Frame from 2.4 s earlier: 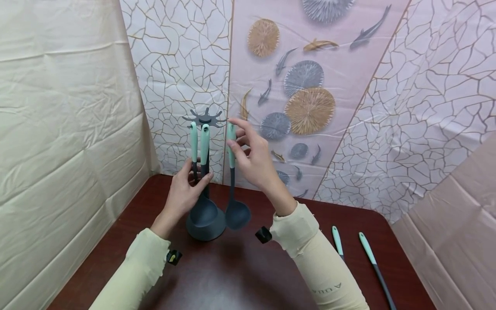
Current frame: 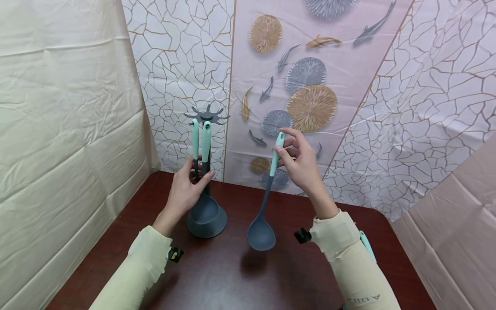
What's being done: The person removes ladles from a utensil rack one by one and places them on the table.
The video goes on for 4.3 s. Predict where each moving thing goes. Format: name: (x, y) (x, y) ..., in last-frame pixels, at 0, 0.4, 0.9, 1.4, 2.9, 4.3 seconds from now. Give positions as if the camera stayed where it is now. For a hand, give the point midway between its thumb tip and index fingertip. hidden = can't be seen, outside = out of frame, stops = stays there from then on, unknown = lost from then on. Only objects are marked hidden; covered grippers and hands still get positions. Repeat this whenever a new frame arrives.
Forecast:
gray ladle with mint handle: (267, 193) (273, 194) (286, 198) (299, 204) (315, 224) (317, 251)
right hand: (281, 138) (290, 140) (303, 145) (316, 150) (325, 172) (321, 200)

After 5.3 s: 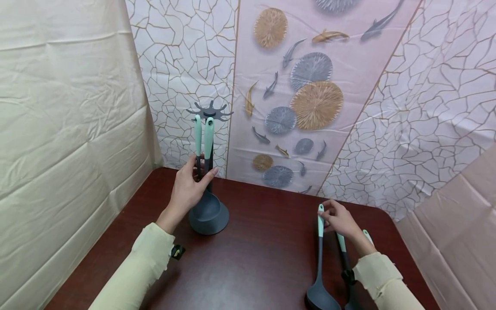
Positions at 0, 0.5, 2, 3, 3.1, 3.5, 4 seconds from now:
gray ladle with mint handle: (320, 257) (319, 259) (318, 266) stops
right hand: (323, 208) (321, 210) (317, 220) stops

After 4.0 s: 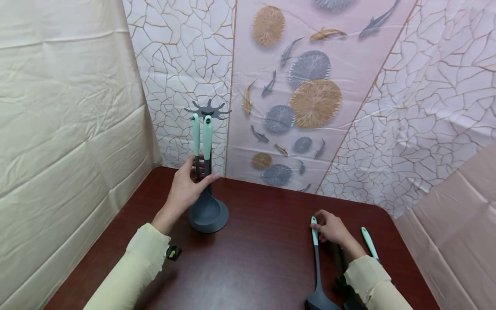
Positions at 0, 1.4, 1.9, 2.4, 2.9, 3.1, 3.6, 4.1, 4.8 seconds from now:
gray ladle with mint handle: (207, 169) (207, 169) (207, 169) (207, 169) (207, 169) (209, 174) (214, 169) (217, 169) (221, 169)
gray ladle with mint handle: (197, 163) (197, 163) (197, 163) (197, 163) (197, 163) (197, 163) (197, 165) (201, 167) (204, 170)
left hand: (217, 167) (199, 144) (210, 151) (214, 154) stops
right hand: (316, 220) (312, 185) (313, 181) (308, 179) (300, 176) (296, 176) (287, 173) (277, 168) (260, 162)

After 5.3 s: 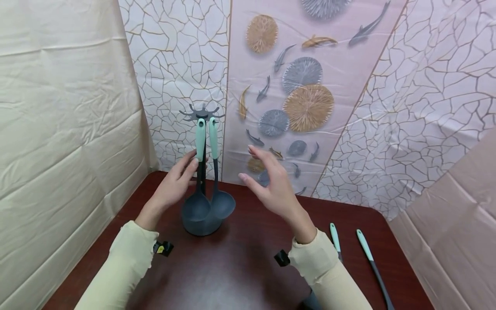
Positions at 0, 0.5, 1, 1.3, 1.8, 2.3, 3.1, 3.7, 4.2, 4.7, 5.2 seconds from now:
gray ladle with mint handle: (215, 172) (215, 172) (215, 172) (215, 172) (215, 172) (216, 171) (216, 171) (216, 172) (216, 173) (221, 177) (228, 178)
left hand: (205, 155) (207, 158) (210, 162) stops
right hand: (250, 161) (243, 157) (235, 152) (229, 145) (224, 139) (218, 135) (216, 137) (216, 138) (217, 138) (218, 140) (222, 141)

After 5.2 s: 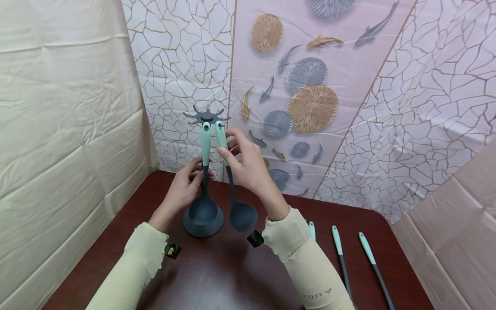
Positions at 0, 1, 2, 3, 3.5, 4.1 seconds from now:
gray ladle with mint handle: (231, 179) (233, 183) (233, 181) (243, 181) (252, 184) (262, 192)
right hand: (225, 142) (226, 143) (229, 140) (244, 141) (256, 143) (269, 151)

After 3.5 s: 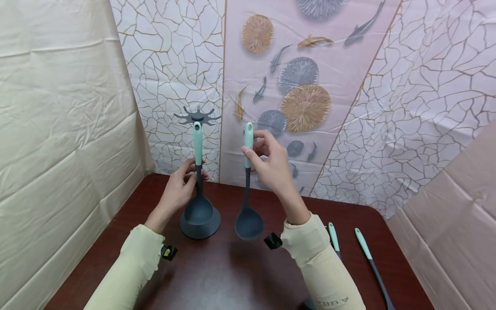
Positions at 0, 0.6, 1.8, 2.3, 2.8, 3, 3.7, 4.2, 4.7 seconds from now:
gray ladle with mint handle: (247, 184) (258, 192) (267, 207) (274, 215) (276, 223) (277, 227) (281, 236) (282, 240) (283, 242)
right hand: (250, 143) (262, 151) (277, 163) (284, 172) (286, 179) (286, 183) (289, 192) (290, 195) (292, 197)

